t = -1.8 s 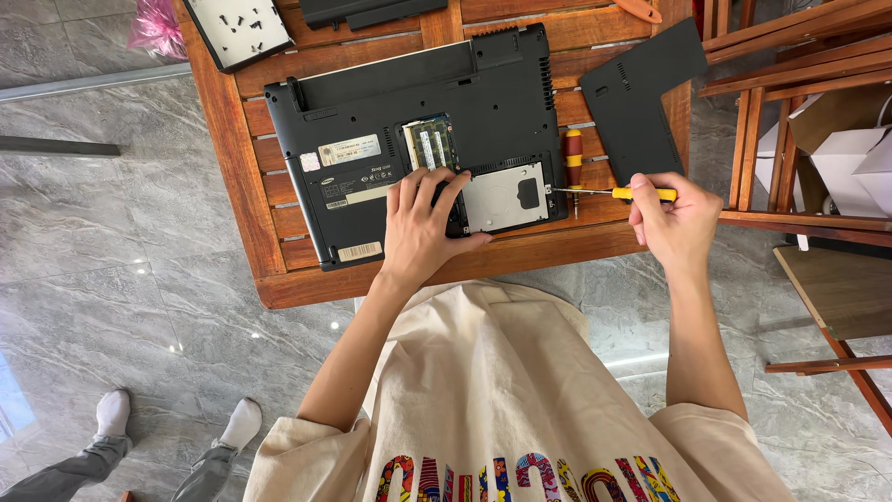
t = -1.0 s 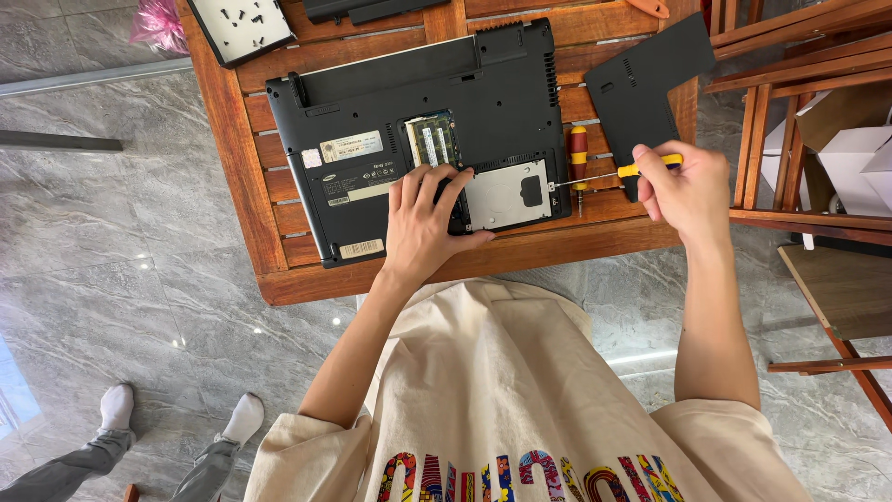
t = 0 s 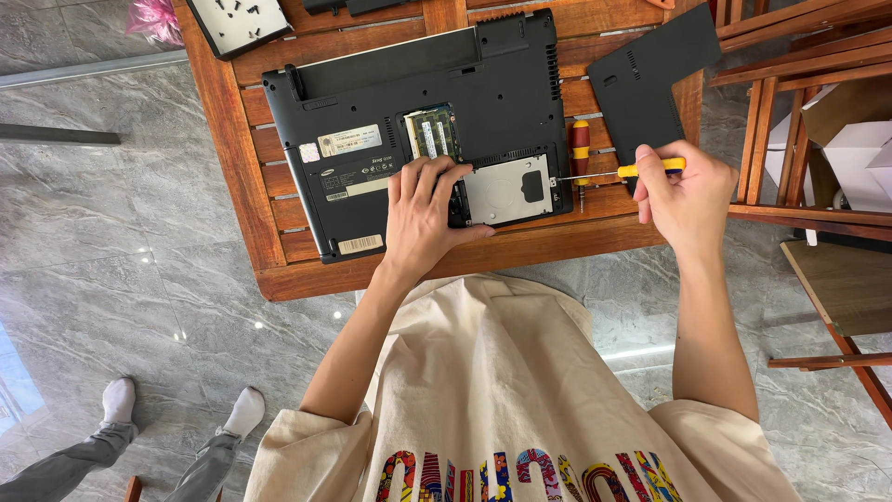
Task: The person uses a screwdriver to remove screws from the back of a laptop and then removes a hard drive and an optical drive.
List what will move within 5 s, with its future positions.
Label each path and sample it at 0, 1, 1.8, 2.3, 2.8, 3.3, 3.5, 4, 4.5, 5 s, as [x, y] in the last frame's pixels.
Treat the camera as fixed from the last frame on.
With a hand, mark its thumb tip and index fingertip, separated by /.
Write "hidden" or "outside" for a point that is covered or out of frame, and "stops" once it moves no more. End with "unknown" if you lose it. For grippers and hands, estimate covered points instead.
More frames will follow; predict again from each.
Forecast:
yellow-handled screwdriver: [624, 172] [630, 174] [618, 185] [608, 177] [606, 180] [643, 172] [622, 172] [620, 170] [615, 156] [605, 126]
left hand: [493, 228]/[465, 171] [487, 233]/[476, 176] [528, 221]/[522, 162] [531, 222]/[528, 159] [528, 149]/[544, 168] [549, 167]/[547, 166] [549, 166]/[544, 167] [550, 172]/[541, 170] [545, 190]/[550, 161] [536, 174]/[546, 156]
right hand: [637, 151]/[637, 179] [640, 158]/[637, 174] [612, 169]/[614, 186] [592, 158]/[594, 185] [606, 156]/[617, 180] [668, 176]/[637, 181] [633, 176]/[623, 181] [628, 181]/[620, 174] [597, 177]/[602, 156] [596, 137]/[606, 117]

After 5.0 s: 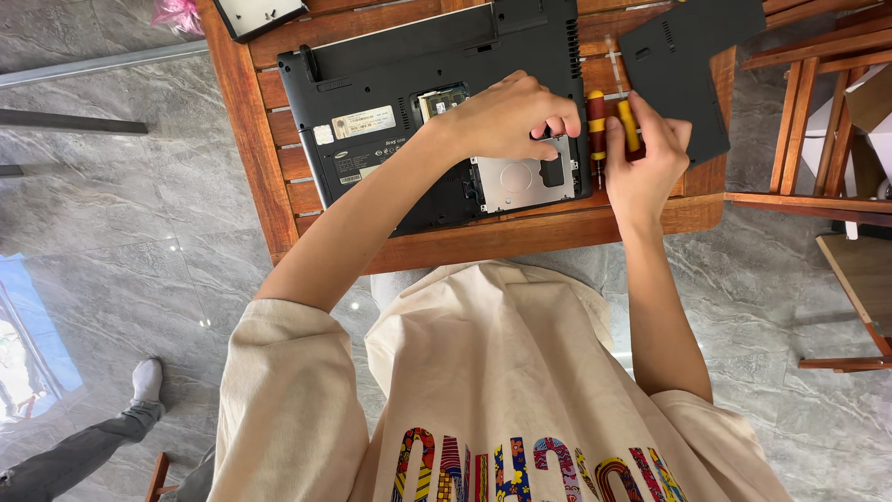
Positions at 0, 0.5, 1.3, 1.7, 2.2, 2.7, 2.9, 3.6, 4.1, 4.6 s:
silver hard drive in caddy: [524, 176] [512, 175] [513, 170] [509, 171] [509, 182] [530, 175] [520, 171] [560, 118] [459, 158] [433, 147]
left hand: [551, 159]/[563, 140] [549, 157]/[565, 133] [552, 159]/[565, 137] [551, 159]/[568, 135] [544, 156]/[564, 123] [486, 182]/[486, 159] [460, 170]/[456, 150] [336, 171]/[306, 151] [414, 178]/[411, 161] [397, 165]/[397, 166]
right hand: [615, 120]/[627, 99] [495, 188]/[497, 188] [471, 191]/[474, 194] [473, 193]/[475, 197] [539, 178]/[548, 166] [569, 169]/[564, 172] [565, 162]/[559, 163] [586, 117]/[578, 118] [595, 8]/[590, 24] outside

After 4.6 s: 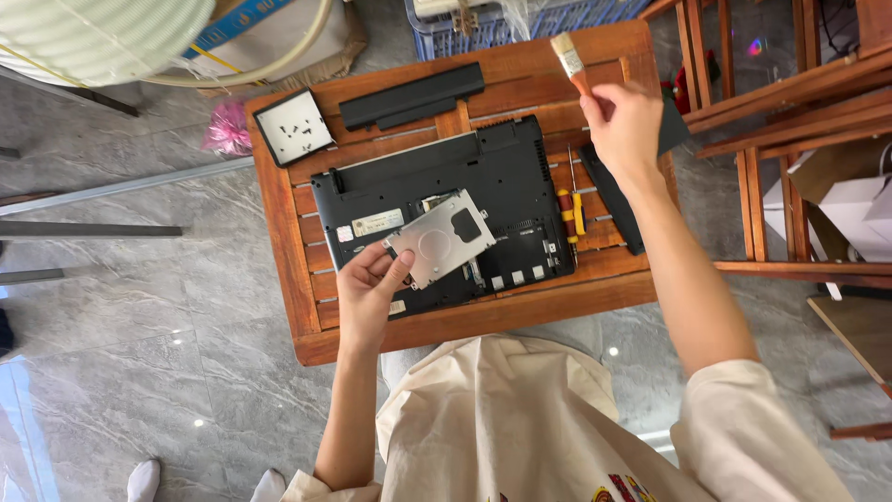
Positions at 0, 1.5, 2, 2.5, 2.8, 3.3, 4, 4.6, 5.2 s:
silver hard drive in caddy: [439, 238] [538, 77] [541, 84] [541, 84] [541, 84] [541, 84] hidden hidden hidden
paintbrush with orange handle: [580, 81] [601, 240] stops
left hand: [410, 253]/[410, 254] [343, 292]/[316, 275] [409, 322]/[335, 265] [412, 319]/[332, 263] [411, 318]/[333, 263] [412, 317]/[334, 263] [413, 327]/[334, 280] stops
right hand: [581, 101]/[582, 100] [547, 114]/[550, 64] [549, 140]/[563, 103] [547, 266]/[570, 252] [553, 264]/[572, 251] [556, 264]/[571, 252] [552, 267]/[567, 253] [554, 266]/[567, 254] [509, 300]/[516, 279]

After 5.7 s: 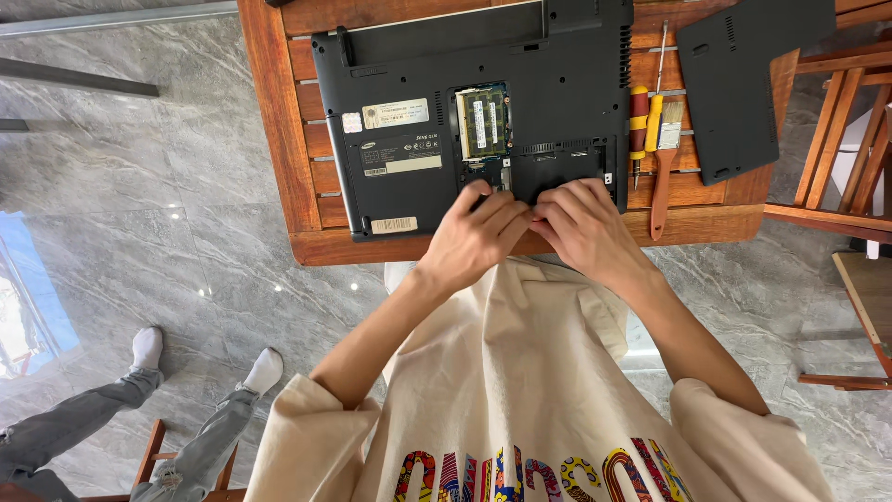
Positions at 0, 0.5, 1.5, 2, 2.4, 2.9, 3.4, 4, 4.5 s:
black laptop: [475, 120] [477, 116] [474, 116] [476, 113] [479, 113] [476, 123] [478, 120] [488, 115] [493, 115]
left hand: [523, 230]/[517, 221] [504, 212]/[507, 224] [517, 216]/[514, 216] [519, 215]/[518, 214] [520, 220]/[515, 215] [512, 227]/[504, 224] [507, 234]/[501, 228] [501, 235]/[502, 231] [512, 236]/[502, 230]
right hand: [530, 218]/[537, 218] [560, 244]/[559, 236] [554, 215]/[537, 226] [552, 215]/[533, 223] [596, 225]/[576, 235] [615, 180]/[625, 163] [626, 192]/[621, 178] [611, 195]/[621, 182] [592, 199]/[613, 184]

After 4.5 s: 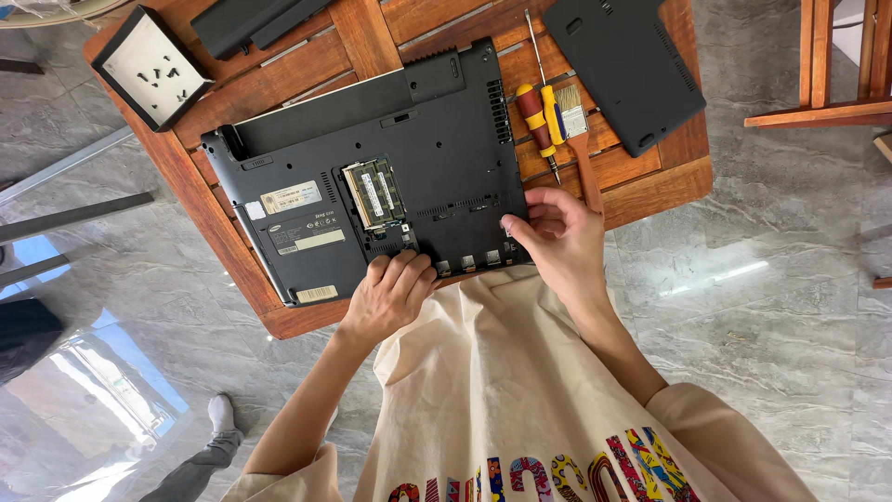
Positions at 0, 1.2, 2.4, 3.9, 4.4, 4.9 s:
black laptop: [371, 179] [363, 210] [363, 208] [379, 203] [399, 204] [381, 204]
yellow-handled screwdriver: [545, 86] [545, 86] [539, 96] [562, 220] [529, 185] [530, 191]
left hand: [434, 280]/[428, 273] [418, 311]/[416, 296] [431, 302]/[411, 296] [386, 313]/[388, 309] [378, 315]/[384, 318] [385, 312]/[384, 287]
right hand: [502, 221]/[521, 197] [443, 295]/[444, 274] [541, 119]/[543, 115] [574, 219]/[568, 224] [552, 201]/[542, 171] [550, 220]/[529, 200]

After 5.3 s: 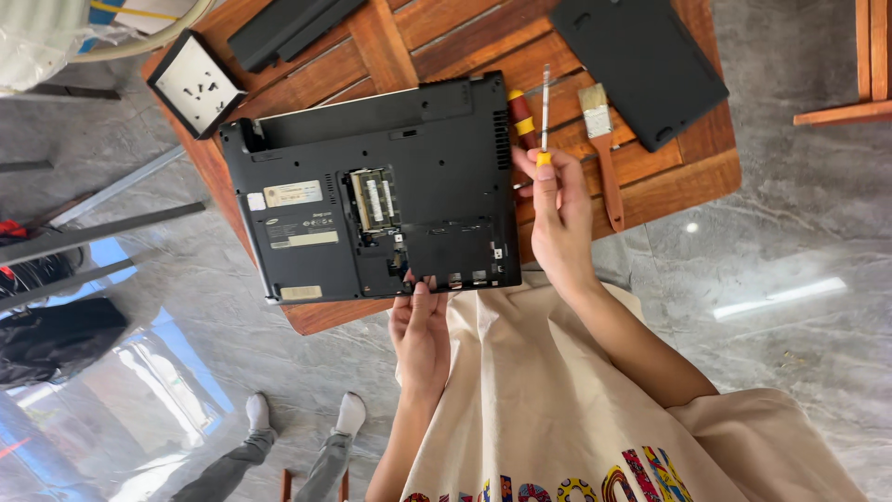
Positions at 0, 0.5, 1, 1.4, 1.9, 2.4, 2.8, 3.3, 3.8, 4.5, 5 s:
black laptop: [374, 192] [377, 193] [391, 191] [389, 188] [383, 185] [371, 185] [405, 166] [412, 162] stops
yellow-handled screwdriver: [544, 151] [557, 127] [551, 128] [546, 124] [548, 124] [536, 114] [545, 71] [530, 127] [568, 115] [579, 106] [581, 104]
left hand: [418, 291]/[415, 272] [432, 287]/[428, 269] [450, 289]/[447, 276] [444, 283]/[444, 268] [389, 312]/[403, 313] [281, 255]/[270, 247] [323, 268]/[314, 256] [324, 259]/[314, 243] [322, 253]/[320, 242] [313, 254]/[311, 246] [316, 258]/[307, 251]
right hand: [546, 169]/[530, 158] [516, 129]/[530, 135] [478, 129]/[522, 136] [479, 129]/[518, 134] [482, 129]/[521, 136] [473, 121]/[522, 131] [499, 81]/[532, 95] [501, 120]/[523, 123] [538, 115]/[547, 105] [530, 119]/[557, 96] [529, 116]/[559, 98]

